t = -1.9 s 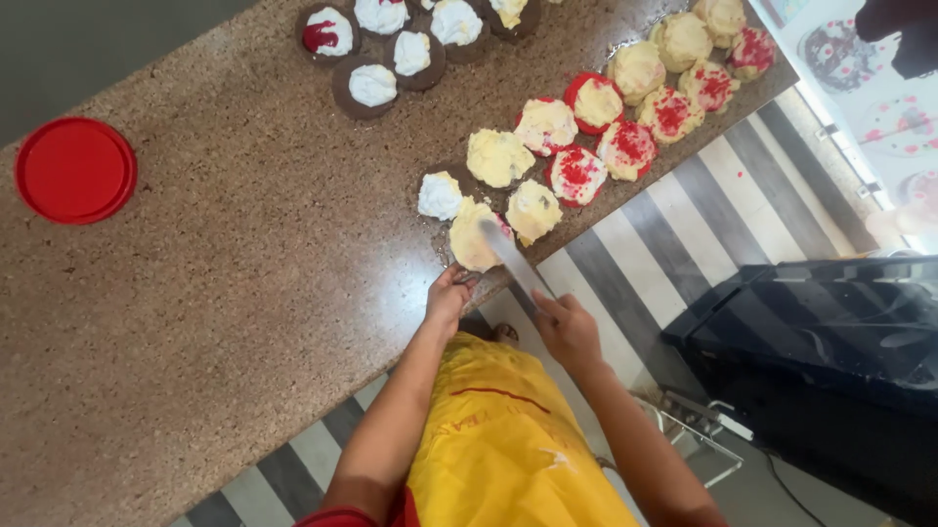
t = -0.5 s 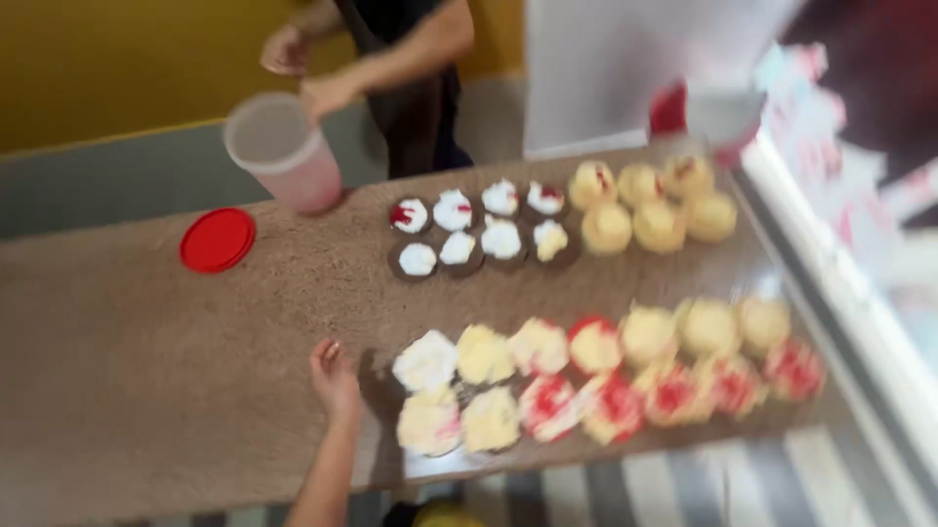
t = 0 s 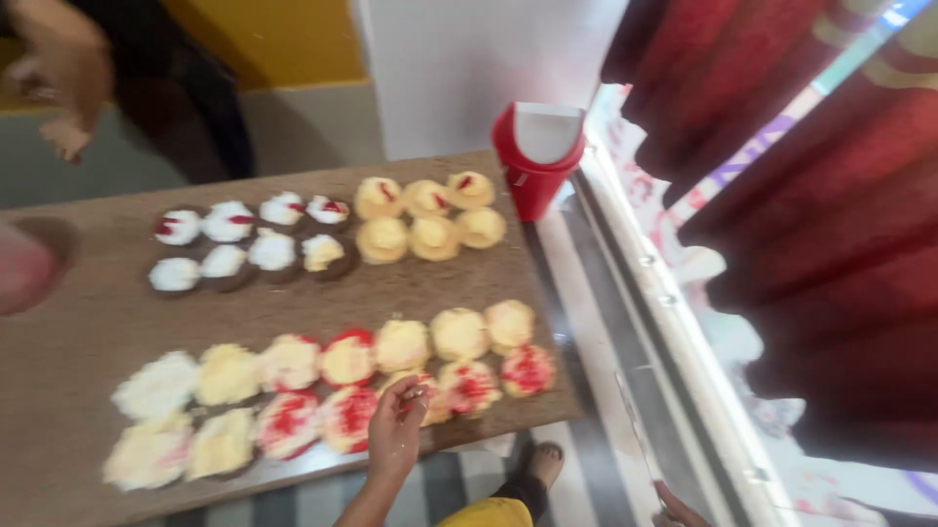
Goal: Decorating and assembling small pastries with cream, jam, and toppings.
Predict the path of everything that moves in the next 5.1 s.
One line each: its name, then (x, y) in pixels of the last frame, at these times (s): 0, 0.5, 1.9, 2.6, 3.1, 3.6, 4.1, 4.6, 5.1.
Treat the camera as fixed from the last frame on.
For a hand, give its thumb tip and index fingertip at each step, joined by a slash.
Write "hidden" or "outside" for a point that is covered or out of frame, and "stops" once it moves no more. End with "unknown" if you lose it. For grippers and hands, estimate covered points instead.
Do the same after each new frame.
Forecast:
metal icing spatula with black handle: (648, 457) hidden (466, 158) (419, 199) (405, 224) (413, 219) (387, 192) (397, 191) (403, 222)
left hand: (422, 393)/(418, 377) (680, 263)/(676, 255) (465, 214)/(452, 224) (447, 245)/(435, 269) (452, 261)/(444, 291) (454, 255)/(441, 287) (470, 221)/(466, 236) (426, 209)/(429, 241) (429, 186)/(426, 217)
right hand: (635, 489)/(635, 450) (776, 401)/(787, 390) (482, 145)/(469, 150) (427, 178)/(419, 189) (415, 209)/(410, 221) (418, 197)/(413, 210) (389, 175)/(389, 190) (395, 176)/(396, 189) (402, 209)/(400, 218)

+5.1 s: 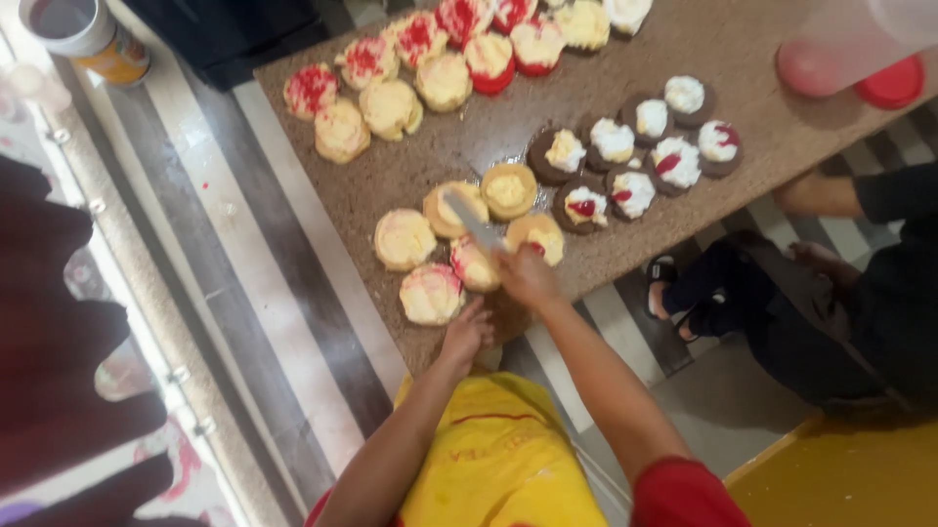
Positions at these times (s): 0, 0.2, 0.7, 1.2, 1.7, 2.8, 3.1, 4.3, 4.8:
metal icing spatula with black handle: (492, 244) (498, 240) (515, 268) (589, 327) (538, 322) (506, 254) (510, 258) (593, 267) (573, 224)
left hand: (486, 332)/(479, 298) (489, 338)/(485, 307) (512, 344)/(516, 315) (525, 335)/(520, 313) (512, 355)/(497, 330) (507, 336)/(497, 311) (513, 333)/(507, 308) (555, 291)/(546, 262) (554, 291)/(546, 258)
right hand: (500, 261)/(500, 252) (508, 262)/(505, 245) (528, 288)/(525, 269) (600, 353)/(590, 332) (563, 340)/(552, 320) (516, 274)/(503, 261) (530, 280)/(525, 263) (602, 288)/(607, 281) (581, 237)/(576, 218)

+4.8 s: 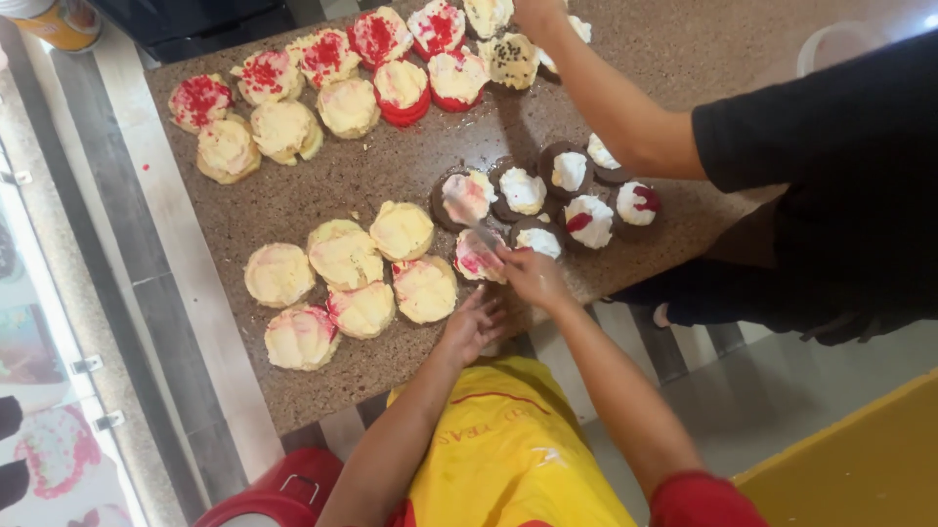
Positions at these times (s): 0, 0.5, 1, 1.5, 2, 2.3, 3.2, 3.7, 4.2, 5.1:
metal icing spatula with black handle: (497, 249) (500, 252) (501, 247) (570, 262) (586, 254) (555, 248) (548, 218) (634, 249) (650, 270) (647, 214)
left hand: (489, 321)/(483, 285) (491, 321)/(486, 287) (499, 319)/(493, 283) (521, 292)/(518, 266) (529, 283)/(515, 254) (525, 285)/(515, 256) (553, 284)/(557, 282) (587, 294)/(588, 284) (594, 290)/(579, 263) (610, 298)/(595, 267)
right hand: (506, 262)/(501, 243) (502, 271)/(504, 250) (509, 274)/(505, 254) (578, 285)/(570, 267) (587, 283)/(578, 263) (574, 271)/(568, 252) (562, 239)/(559, 223) (633, 270)/(630, 253) (652, 286)/(648, 268) (643, 241)/(641, 226)

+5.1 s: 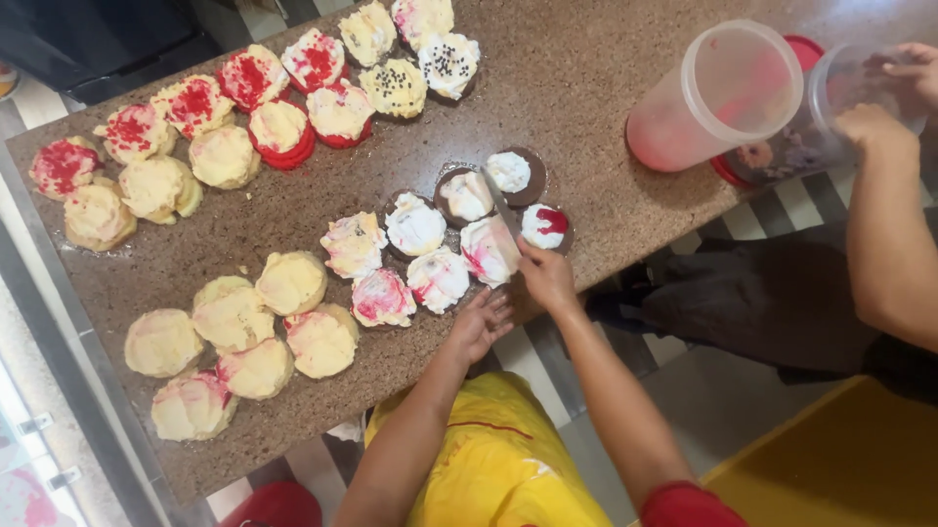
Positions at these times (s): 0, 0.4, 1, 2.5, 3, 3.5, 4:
metal icing spatula with black handle: (513, 231) (508, 240) (546, 259) (523, 209) (569, 208) (578, 238) (322, 403)
left hand: (496, 321)/(489, 287) (499, 316)/(492, 281) (515, 294)/(519, 269) (522, 304)/(514, 265) (488, 351)/(485, 309) (350, 458)/(341, 407) unknown
right hand: (511, 262)/(510, 244) (519, 261)/(513, 238) (566, 288)/(565, 265) (532, 228)/(533, 214) (574, 236)/(567, 215) (577, 259)/(580, 237) (319, 439)/(333, 397)

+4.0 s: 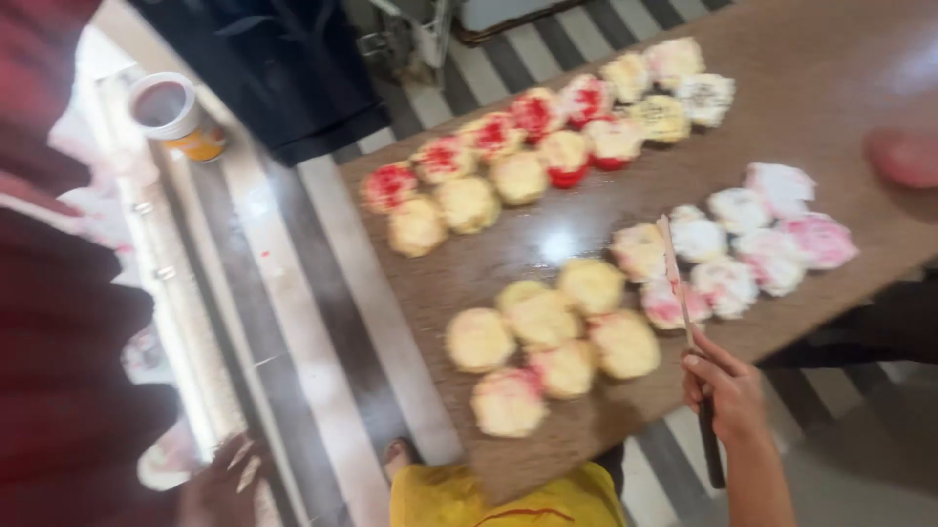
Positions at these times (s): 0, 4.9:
right hand: (693, 362)/(692, 332) (770, 14)/(766, 29)

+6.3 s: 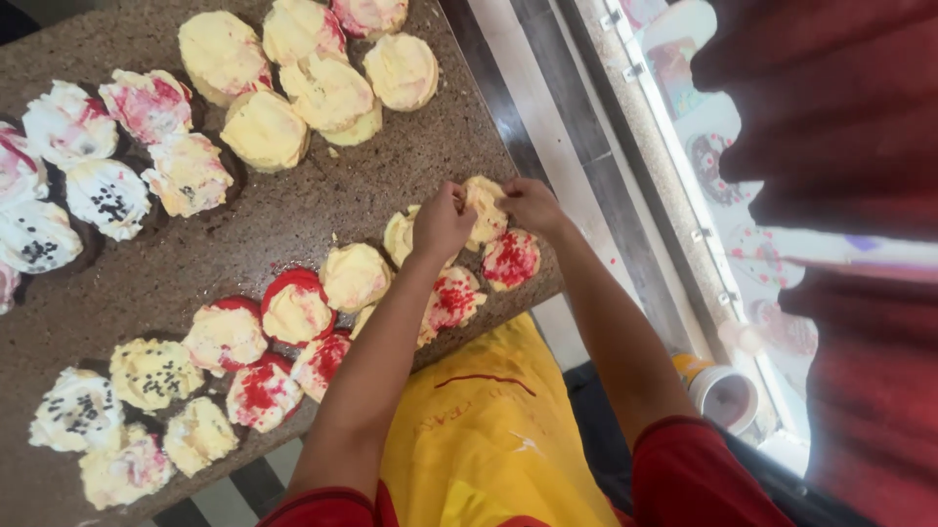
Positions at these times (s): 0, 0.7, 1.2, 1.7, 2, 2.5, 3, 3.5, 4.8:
round vanilla cake layer with yellow cream: (484, 208) (507, 212) (525, 258) (528, 253) (527, 254) stops
half-round plain sponge piece: hidden hidden (491, 196) (491, 196) (491, 196) (491, 196) (509, 165) (528, 232) (523, 253)
half-round plain sponge piece: hidden hidden (515, 222) (515, 222) (515, 222) (515, 222) (539, 199) (565, 256) (563, 279)
left hand: (473, 209)/(460, 200) (477, 215)/(467, 207) (499, 262)/(490, 256) (504, 276)/(495, 260) (522, 290)/(496, 260) (496, 241)/(487, 215) (505, 188)/(499, 187) (512, 232)/(521, 222) (513, 243)/(513, 229)
right hand: (499, 201)/(504, 200) (515, 189)/(507, 189) (535, 239)/(531, 239) (540, 240)/(537, 228) (539, 239)/(533, 229) (528, 212)/(526, 203) (528, 199)/(536, 195) (542, 272)/(545, 259) (546, 266)/(556, 270)

